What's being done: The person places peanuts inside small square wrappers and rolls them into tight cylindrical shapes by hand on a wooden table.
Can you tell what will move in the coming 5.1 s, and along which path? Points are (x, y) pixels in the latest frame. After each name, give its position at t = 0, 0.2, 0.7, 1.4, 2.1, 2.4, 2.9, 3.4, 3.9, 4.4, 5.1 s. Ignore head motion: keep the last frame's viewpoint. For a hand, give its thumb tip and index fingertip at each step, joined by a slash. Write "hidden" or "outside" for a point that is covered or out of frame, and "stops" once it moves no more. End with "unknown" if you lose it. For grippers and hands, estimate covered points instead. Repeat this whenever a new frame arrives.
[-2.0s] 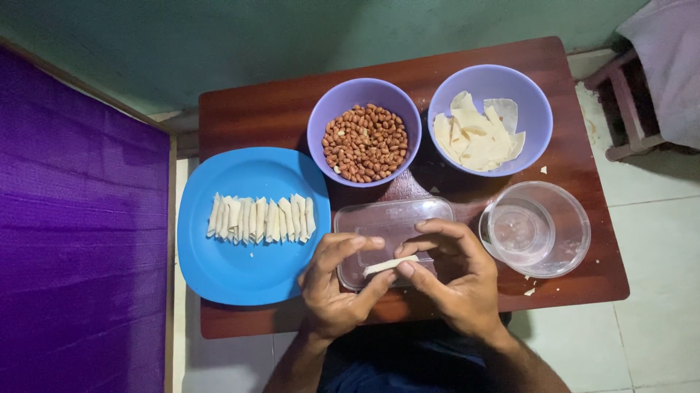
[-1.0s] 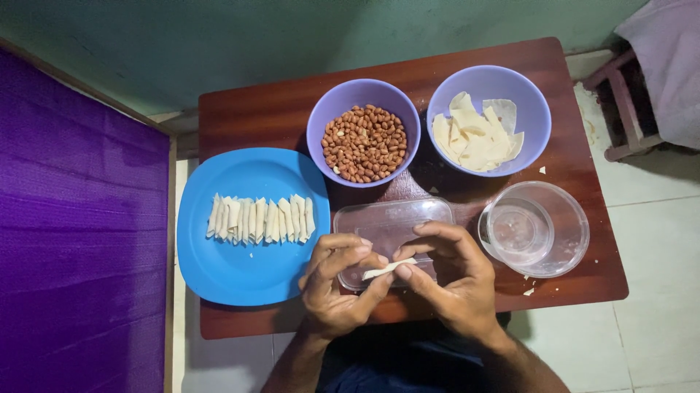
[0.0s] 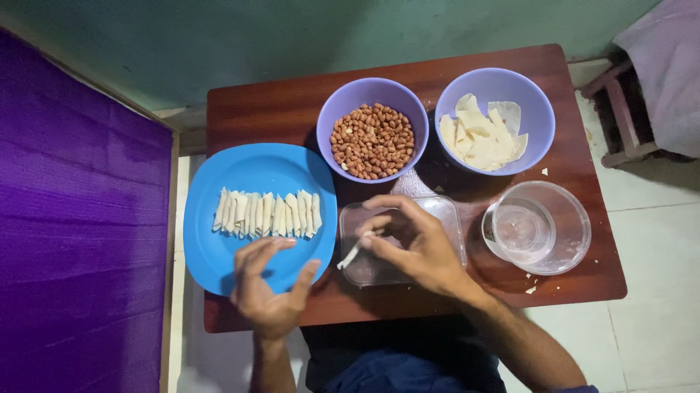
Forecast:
rolled white wrapper: (352, 253) (315, 238) (269, 217) hidden hidden hidden hidden hidden hidden hidden hidden
left hand: (314, 260)/(280, 245) (270, 237)/(254, 230) (273, 237)/(261, 216) (269, 238)/(269, 214) (306, 239)/(306, 239) (346, 223)/(340, 221) (389, 172)/(401, 107) (374, 153)/(397, 121) (371, 138)/(383, 118) (365, 169)/(405, 115) (370, 141)/(388, 123)
right hand: (363, 246)/(364, 207) (323, 228)/(320, 196) (281, 201)/(261, 174) (280, 206)/(272, 191) (367, 232)/(353, 210) (488, 138)/(483, 116) (482, 155)/(472, 111) (490, 143)/(469, 125) (523, 106)/(515, 98) (497, 130)/(495, 123) (485, 120)/(466, 111)

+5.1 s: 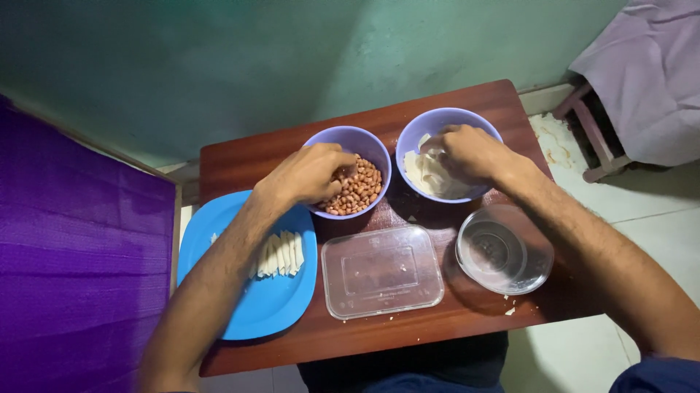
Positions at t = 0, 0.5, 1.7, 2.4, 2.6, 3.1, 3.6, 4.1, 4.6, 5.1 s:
left hand: (338, 185)/(354, 168) (340, 189)/(350, 179) (370, 169)/(363, 163) (412, 177)/(409, 163) (422, 175)/(421, 163) (441, 169)/(442, 160) (429, 148)/(422, 141) (432, 150)/(424, 146) (444, 169)/(461, 111) (429, 154)/(446, 103)
right hand: (442, 157)/(426, 150) (447, 153)/(442, 138) (452, 194)/(435, 160) (461, 159)/(447, 147) (463, 146)/(455, 137) (474, 161)/(471, 154) (455, 175)/(457, 165) (455, 164)/(454, 162) (466, 145)/(458, 145) (467, 163)/(466, 158)

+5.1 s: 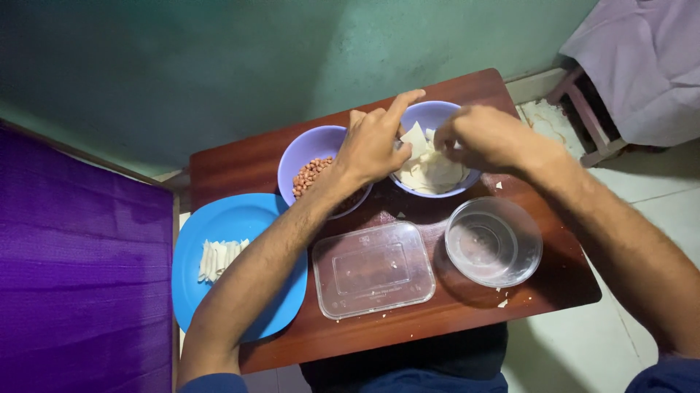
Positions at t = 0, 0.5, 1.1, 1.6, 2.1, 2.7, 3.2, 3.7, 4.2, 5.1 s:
left hand: (409, 148)/(421, 96) (411, 151)/(433, 106) (413, 152)/(433, 111) (414, 152)/(431, 116) (413, 141)/(430, 106) (430, 155)/(440, 94) (412, 149)/(424, 101) (411, 149)/(423, 103) (408, 148)/(422, 101) (428, 164)/(436, 109)
right hand: (448, 155)/(447, 150) (447, 167)/(453, 160) (451, 166)/(446, 157) (452, 161)/(450, 158) (442, 154)/(441, 153) (436, 137)/(429, 131) (454, 162)/(453, 153) (452, 163)/(447, 160) (449, 159)/(441, 147) (442, 131)/(446, 130)

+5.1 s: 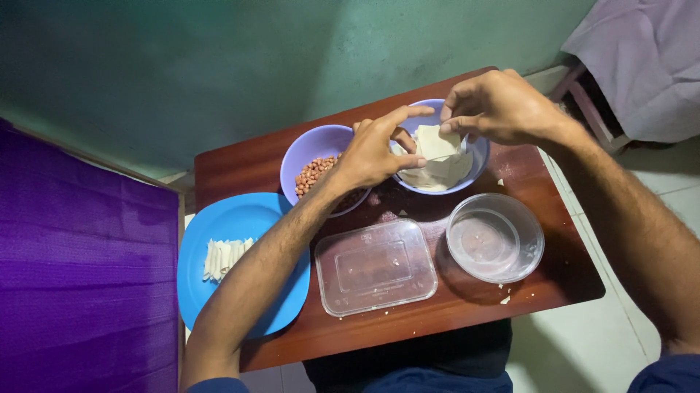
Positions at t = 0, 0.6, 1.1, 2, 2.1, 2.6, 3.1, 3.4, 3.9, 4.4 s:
square pastry wrapper: (435, 143) (413, 133) (419, 141) (434, 132) (433, 132) (431, 120) (433, 130) (432, 129) (399, 173) (357, 209)
square pastry wrapper: hidden (441, 150) (451, 139) hidden hidden hidden hidden hidden hidden (402, 149)
left hand: (426, 166)/(433, 111) (396, 130)/(408, 105) (399, 134)/(411, 110) (429, 140)/(425, 107) (429, 142)/(424, 105) (424, 132)/(413, 98) (425, 131)/(425, 124) (416, 136)/(421, 126) (381, 169)/(393, 157) (347, 222)/(332, 174)
right hand: (440, 133)/(444, 131) (450, 138)/(440, 130) (461, 124)/(449, 117) (438, 137)/(429, 104) (439, 132)/(427, 98) (433, 127)/(431, 90) (437, 123)/(430, 111) (429, 127)/(425, 121) (410, 173)/(399, 171) (376, 226)/(367, 185)

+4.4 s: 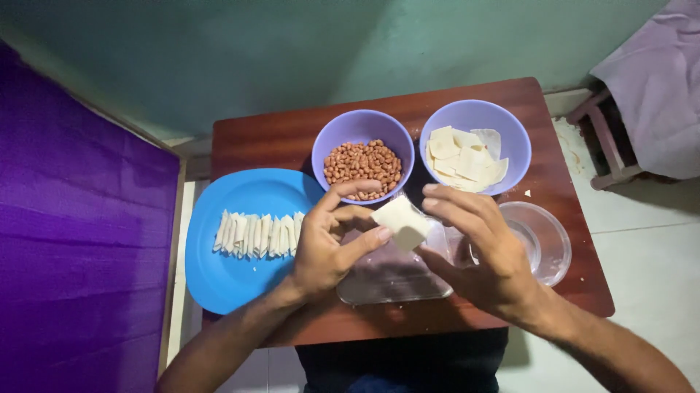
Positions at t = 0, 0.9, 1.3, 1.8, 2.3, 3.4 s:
square pastry wrapper: (401, 223) (385, 256) (392, 270) stops
left hand: (390, 236)/(377, 181) (376, 257)/(382, 245) (385, 299)/(392, 269) (388, 264)/(384, 225) (382, 290)/(391, 275) (384, 291)/(383, 282)
right hand: (420, 244)/(426, 203) (401, 258)/(399, 250) (408, 281)/(404, 276) (397, 295)/(392, 284) (399, 289)/(389, 281) (406, 299)/(394, 285)

